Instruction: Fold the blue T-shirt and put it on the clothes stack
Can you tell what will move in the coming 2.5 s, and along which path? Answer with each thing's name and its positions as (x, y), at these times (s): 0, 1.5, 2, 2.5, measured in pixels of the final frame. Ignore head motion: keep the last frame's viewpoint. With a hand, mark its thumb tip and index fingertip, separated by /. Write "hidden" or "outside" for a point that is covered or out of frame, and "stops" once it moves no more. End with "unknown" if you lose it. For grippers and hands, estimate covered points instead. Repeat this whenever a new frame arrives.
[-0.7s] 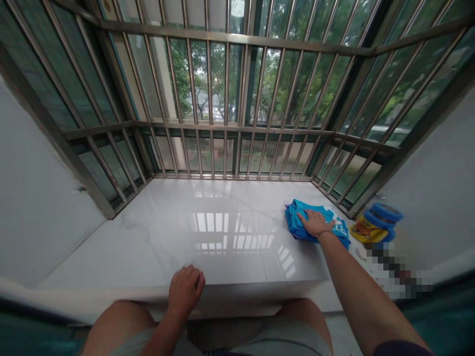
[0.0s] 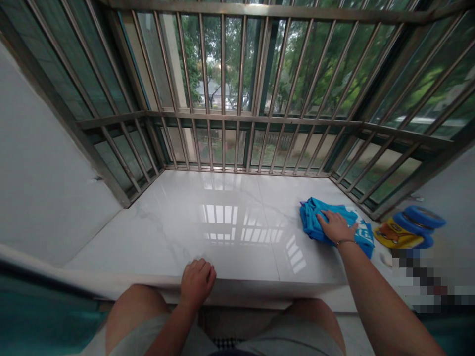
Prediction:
right hand: (317, 213)/(320, 211) (308, 230)/(309, 219) (307, 228)/(306, 217) (314, 222)/(313, 217)

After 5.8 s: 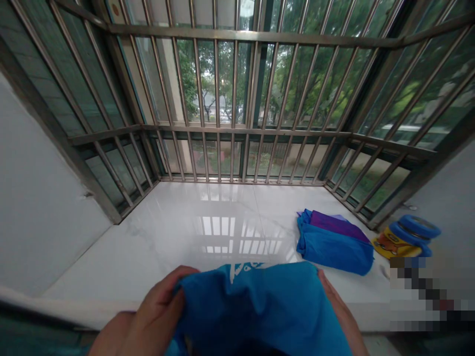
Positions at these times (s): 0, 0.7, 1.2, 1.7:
blue T-shirt with white print: (256, 309) (165, 257) (131, 238) (134, 239)
right hand: (316, 287)/(306, 271) (314, 315)/(282, 321) (296, 263)/(296, 259) (313, 254)/(318, 251)

